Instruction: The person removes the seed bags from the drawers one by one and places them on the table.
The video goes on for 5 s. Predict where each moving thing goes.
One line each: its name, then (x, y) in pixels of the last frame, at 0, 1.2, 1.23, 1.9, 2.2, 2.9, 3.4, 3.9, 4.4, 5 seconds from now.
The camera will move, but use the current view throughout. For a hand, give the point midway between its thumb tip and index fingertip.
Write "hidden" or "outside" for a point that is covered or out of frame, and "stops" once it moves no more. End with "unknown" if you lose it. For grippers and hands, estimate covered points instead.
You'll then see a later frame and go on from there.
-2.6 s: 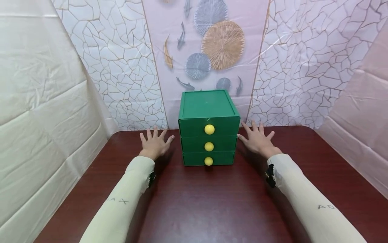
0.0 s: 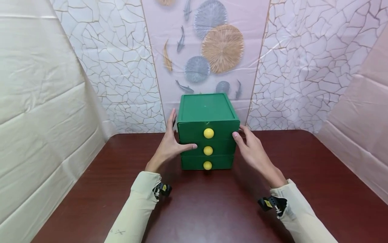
right hand: (238, 128) (234, 134) (234, 134) (236, 128) (234, 124) (214, 129) (209, 136) stops

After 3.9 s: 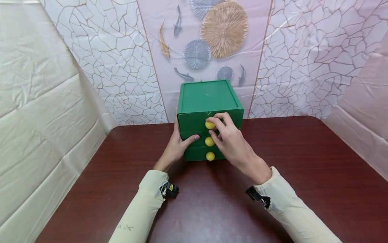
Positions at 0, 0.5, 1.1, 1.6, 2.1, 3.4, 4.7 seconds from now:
green top drawer with yellow knob: (210, 122) (210, 122) (211, 122) (211, 124) (212, 125) (213, 128) (215, 133)
left hand: (191, 121) (191, 121) (191, 121) (191, 121) (191, 119) (184, 96) (186, 98)
right hand: (211, 128) (211, 127) (211, 127) (212, 129) (213, 131) (215, 137) (220, 150)

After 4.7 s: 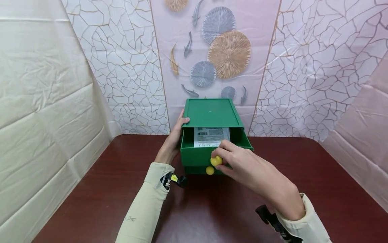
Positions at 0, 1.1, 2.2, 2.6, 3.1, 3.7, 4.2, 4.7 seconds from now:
right hand: (220, 165) (219, 170) (220, 175) (219, 174) (222, 171) (222, 164) (221, 154) (219, 150)

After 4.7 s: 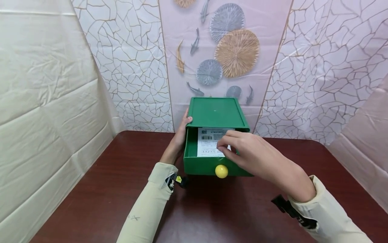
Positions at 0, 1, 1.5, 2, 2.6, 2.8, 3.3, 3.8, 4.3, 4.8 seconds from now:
right hand: (224, 151) (225, 159) (222, 158) (219, 154) (218, 154) (216, 153) (215, 155) (215, 158) (219, 154) (221, 150)

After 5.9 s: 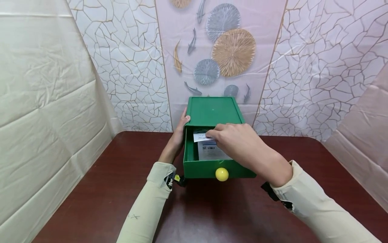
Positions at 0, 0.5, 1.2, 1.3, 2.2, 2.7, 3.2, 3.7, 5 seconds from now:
white printed seed bag: (210, 135) (212, 136) (219, 138) (220, 140) (228, 145) (233, 144) (241, 140) (250, 132) (264, 122)
right hand: (217, 138) (221, 136) (230, 141) (231, 142) (241, 152) (250, 152) (260, 147) (267, 141) (278, 129)

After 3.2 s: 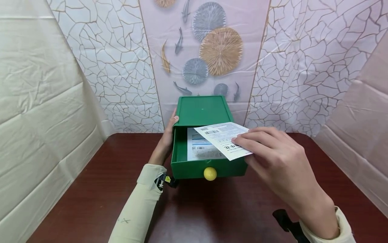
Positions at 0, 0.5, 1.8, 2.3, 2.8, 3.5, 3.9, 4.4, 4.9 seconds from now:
white printed seed bag: (226, 138) (236, 131) (250, 120) (253, 124) (251, 134) (248, 144) (248, 149) (248, 151) (248, 155)
right hand: (245, 145) (252, 139) (264, 126) (266, 127) (262, 134) (251, 147) (253, 150) (249, 157) (248, 167)

